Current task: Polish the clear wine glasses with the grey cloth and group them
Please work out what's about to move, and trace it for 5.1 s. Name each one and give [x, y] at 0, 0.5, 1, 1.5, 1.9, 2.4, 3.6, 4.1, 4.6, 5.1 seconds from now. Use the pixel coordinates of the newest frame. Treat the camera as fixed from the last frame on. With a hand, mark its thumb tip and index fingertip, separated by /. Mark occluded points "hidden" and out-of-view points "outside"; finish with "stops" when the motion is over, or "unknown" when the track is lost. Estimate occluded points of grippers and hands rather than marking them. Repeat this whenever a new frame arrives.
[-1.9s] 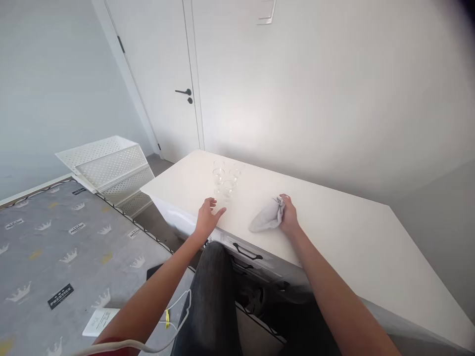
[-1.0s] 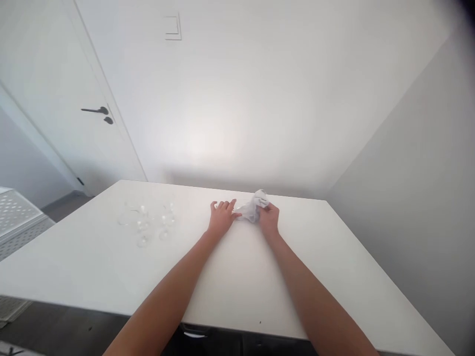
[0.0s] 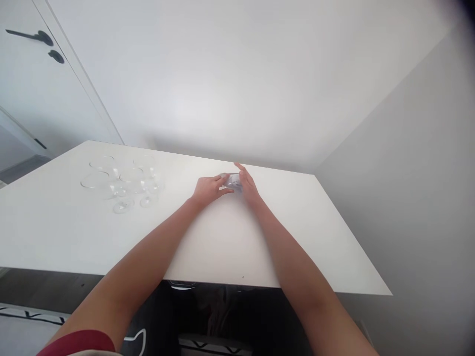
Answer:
grey cloth: [234, 182] [233, 184] [234, 182] [238, 170] [235, 176] [239, 173] [225, 188] [224, 190] [231, 182] [236, 180]
clear wine glass: [226, 182] [225, 184] [226, 183] [230, 173] [232, 181] [233, 180] [223, 179] [220, 179] [213, 172] [219, 174]
left hand: [233, 191]/[230, 178] [233, 191]/[228, 180] [232, 190]/[228, 179] [229, 176]/[230, 179] [235, 182]/[232, 194] [229, 187]/[228, 192] [218, 167]/[224, 165] [213, 161]/[221, 166] [211, 166]/[210, 162] [214, 165]/[217, 165]
right hand: [240, 172]/[234, 166] [240, 172]/[232, 171] [237, 176]/[234, 172] [250, 169]/[245, 173] [246, 168]/[240, 167] [232, 176]/[239, 161] [222, 185]/[225, 189] [219, 188]/[224, 192] [237, 171]/[235, 173] [233, 175]/[237, 182]

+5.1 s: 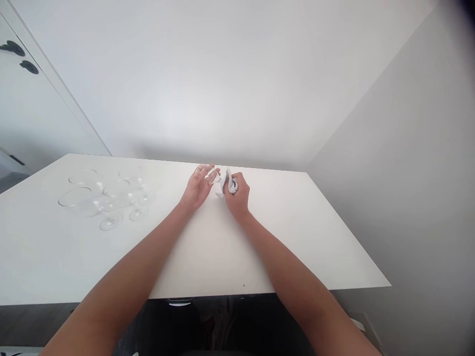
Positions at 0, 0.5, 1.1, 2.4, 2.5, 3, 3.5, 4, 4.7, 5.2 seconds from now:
grey cloth: [229, 183] [234, 195] [233, 189] [241, 213] [239, 207] [122, 220] [214, 187] [216, 189] [224, 182] [208, 190]
clear wine glass: [211, 179] [216, 178] [199, 173] [261, 178] stops
clear wine glass: [128, 196] [128, 196] [128, 196] [128, 196] [128, 196] [122, 202] [216, 155] [196, 172] [194, 171] [199, 174]
left hand: [205, 170]/[208, 169] [211, 175]/[218, 168] [197, 166]/[202, 164] [204, 167]/[210, 179] [201, 166]/[204, 183] [202, 168]/[201, 183] unknown
right hand: [225, 179]/[231, 185] [227, 180]/[228, 187] [231, 184]/[238, 191] [247, 207]/[244, 205] [241, 199]/[239, 196] [133, 219]/[104, 197] [218, 166]/[219, 169] [224, 174]/[224, 174] [231, 176]/[234, 186] [210, 186]/[215, 173]

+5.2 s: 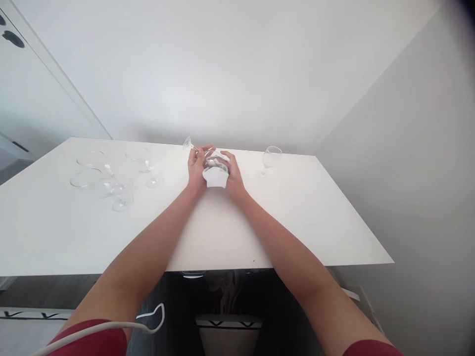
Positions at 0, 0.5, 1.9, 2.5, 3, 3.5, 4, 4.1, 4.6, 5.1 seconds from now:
grey cloth: [216, 172] [227, 170] [230, 165] [249, 163] [251, 150] [241, 161] [233, 158] [239, 157] [235, 153] [237, 158]
clear wine glass: [206, 156] [206, 157] [221, 160] [231, 176] [230, 161] [230, 159] [231, 163] [236, 164] [232, 161] [237, 165]
left hand: [202, 146]/[203, 152] [201, 146]/[201, 152] [217, 151]/[216, 156] [223, 157]/[231, 169] [232, 167]/[231, 173] [234, 168]/[234, 170] [235, 175]/[232, 183] [238, 179]/[231, 185] [233, 174]/[228, 181] [240, 180]/[236, 187]
right hand: [218, 168]/[222, 155] [233, 159]/[233, 170] [238, 158]/[234, 151] [245, 155]/[248, 156] [253, 154]/[252, 149] [246, 152]/[243, 150] [236, 153]/[233, 156] [230, 157]/[238, 151] [229, 157]/[231, 151] [249, 145]/[238, 158]

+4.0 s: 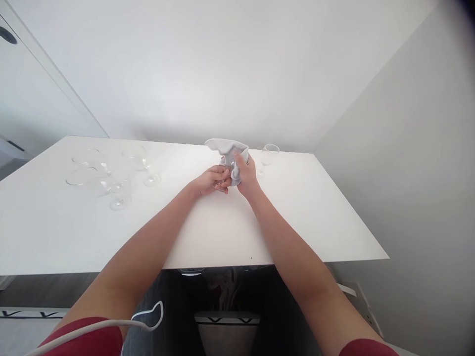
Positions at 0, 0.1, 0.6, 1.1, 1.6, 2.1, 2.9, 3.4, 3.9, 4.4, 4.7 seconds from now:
grey cloth: [231, 156] [237, 155] [233, 151] [234, 156] [226, 155] [228, 163] [220, 174] [220, 173] [230, 171] [226, 180] [227, 169]
clear wine glass: [229, 161] [234, 162] [230, 159] [235, 163] [231, 156] [235, 147] [217, 154] [214, 153] [212, 153] stops
left hand: [233, 173]/[229, 181] [236, 177]/[229, 183] [231, 172]/[226, 179] [238, 178]/[234, 185] [231, 163]/[233, 173] [220, 153]/[221, 155] [218, 153]/[221, 146] [215, 153]/[216, 146] [217, 160]/[209, 141] [212, 156]/[212, 143] [211, 157]/[210, 139]
right hand: [234, 151]/[230, 154] [228, 155]/[235, 149] [227, 155]/[228, 148] [246, 143]/[235, 156] [229, 153]/[225, 156] [231, 151]/[228, 161] [216, 161]/[221, 170] [224, 157]/[223, 168] [229, 158]/[228, 161] [225, 162]/[225, 168] [226, 160]/[226, 167]

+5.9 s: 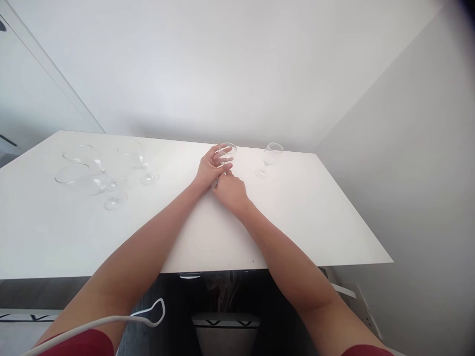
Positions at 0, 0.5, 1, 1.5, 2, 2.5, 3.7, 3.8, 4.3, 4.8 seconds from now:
grey cloth: [216, 183] [222, 192] [229, 201] [142, 169] [209, 173] [209, 171] [213, 162] [207, 165] [211, 160] [216, 159]
clear wine glass: [226, 157] [251, 156] stops
clear wine glass: [137, 159] [137, 159] [137, 159] [132, 160] [213, 148] [190, 153] [201, 147] [200, 149] [207, 143] [211, 144]
left hand: [233, 164]/[227, 146] [224, 152]/[226, 149] [213, 146]/[220, 152] [194, 146]/[202, 154] [208, 154]/[212, 149] [178, 142]/[187, 146] [190, 138]/[200, 137] [189, 141]/[200, 138] [197, 139]/[207, 136] [207, 142]/[216, 142]
right hand: [217, 185]/[218, 178] [232, 183]/[238, 175] [232, 186]/[231, 183] [139, 170]/[130, 150] [219, 152]/[218, 157] [211, 168]/[216, 155] [213, 158]/[212, 152] [208, 162]/[203, 153] [212, 158]/[207, 150] [218, 158]/[211, 150]

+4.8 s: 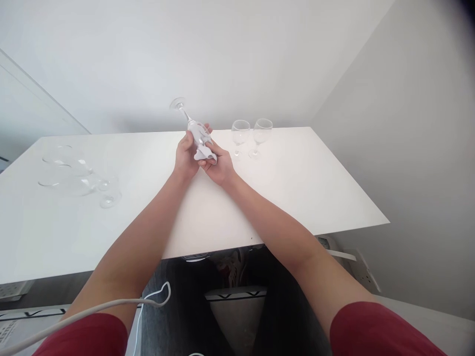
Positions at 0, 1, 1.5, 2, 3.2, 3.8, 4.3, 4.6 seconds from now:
grey cloth: [203, 144] [204, 143] [225, 134] [204, 120] [196, 143] [216, 138] [211, 139] [195, 135]
clear wine glass: [194, 129] [192, 130] [212, 140] [206, 134] [170, 128] [197, 129] [207, 137] [204, 136]
left hand: [190, 127]/[199, 126] [190, 132]/[193, 121] [194, 136]/[204, 127] [218, 149]/[215, 138] [183, 131]/[175, 122] [189, 128]/[192, 123] [198, 132]/[205, 145] [203, 137]/[201, 140]
right hand: [204, 142]/[197, 136] [202, 138]/[197, 135] [229, 124]/[228, 116] [213, 139]/[198, 129] [204, 138]/[206, 139] [214, 131]/[216, 119] [221, 126]/[213, 129] [200, 131]/[209, 111]

